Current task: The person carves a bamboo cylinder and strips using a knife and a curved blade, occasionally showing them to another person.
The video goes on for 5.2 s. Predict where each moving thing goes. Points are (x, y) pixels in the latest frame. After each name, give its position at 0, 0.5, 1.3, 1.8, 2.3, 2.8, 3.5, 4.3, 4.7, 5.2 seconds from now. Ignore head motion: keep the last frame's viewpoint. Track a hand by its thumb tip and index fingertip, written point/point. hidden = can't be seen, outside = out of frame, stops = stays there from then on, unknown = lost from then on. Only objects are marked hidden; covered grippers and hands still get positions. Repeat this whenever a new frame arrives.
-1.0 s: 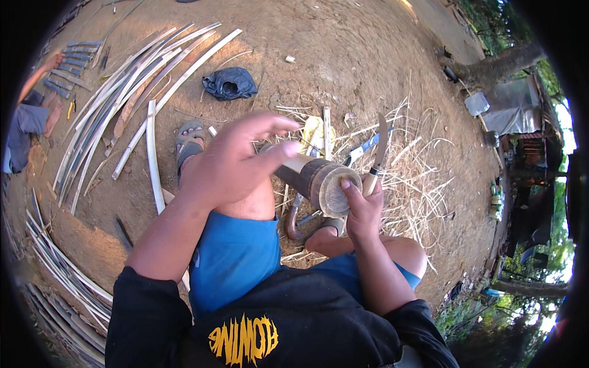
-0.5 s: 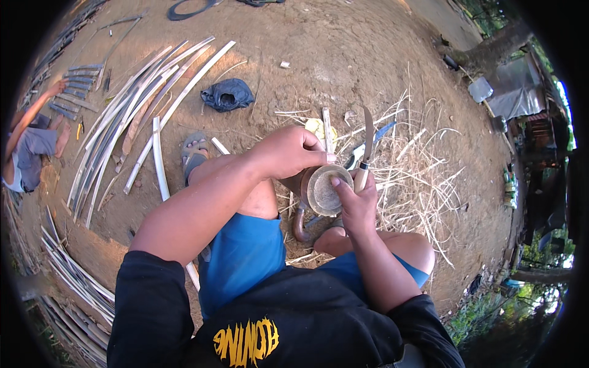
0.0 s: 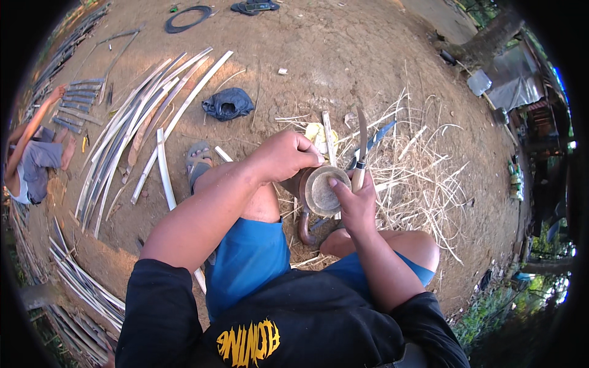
dark bamboo cylinder: (315, 187) (314, 184) (324, 189) (325, 186) (326, 186) (332, 186) (338, 171) (329, 160) (315, 162) (310, 162)
curved knife with pale wooden handle: (362, 154) (362, 153) (364, 154) (364, 155) (363, 156) (365, 157) (386, 154) (379, 116) (365, 114) (362, 117)
left hand: (320, 161)/(318, 163) (318, 158)/(316, 162) (323, 160)/(319, 158) (328, 161)/(329, 156) (325, 162)/(323, 160) (327, 160)/(323, 157) (189, 204)/(190, 206) (158, 220)/(157, 218) (160, 221)/(159, 219) (188, 167)/(188, 167)
right hand: (331, 179)/(344, 179) (331, 178)/(344, 177) (339, 177)/(350, 172) (344, 173)/(350, 165) (344, 173)/(351, 162) (345, 172)/(352, 160) (373, 160)/(379, 153) (387, 140)/(386, 134) (372, 140)/(373, 133) (366, 144)/(366, 141)

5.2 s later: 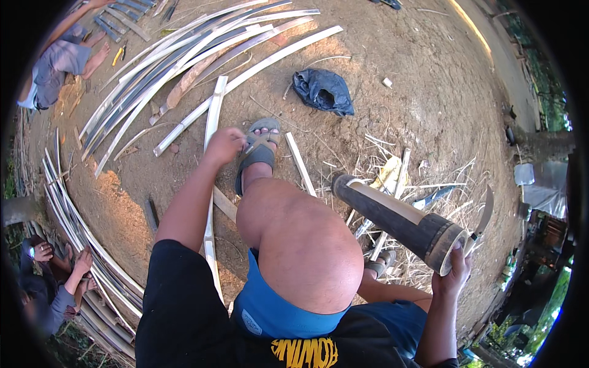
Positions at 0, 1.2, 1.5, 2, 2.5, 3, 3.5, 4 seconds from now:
dark bamboo cylinder: (399, 221) (397, 247) (376, 272) (389, 271) (359, 190) (371, 177) (388, 180) (412, 173)
curved knife with pale wooden handle: (479, 230) (458, 252) (424, 270) (431, 249) (376, 249) (310, 252) (316, 247) (316, 247)
left hand: (245, 142)/(244, 141) (221, 226)/(251, 207) outside/(404, 307) (380, 287)/(421, 265) (361, 167)/(345, 101) (387, 158)/(368, 88) (383, 182)/(375, 117) (408, 242)/(424, 158)
right hand: (460, 243)/(457, 233) (423, 253)/(426, 248) (385, 274)/(399, 263) (395, 267)/(397, 249) (372, 244)/(375, 242) (324, 256)/(322, 245) (364, 210)/(365, 206) (378, 127)/(377, 128)

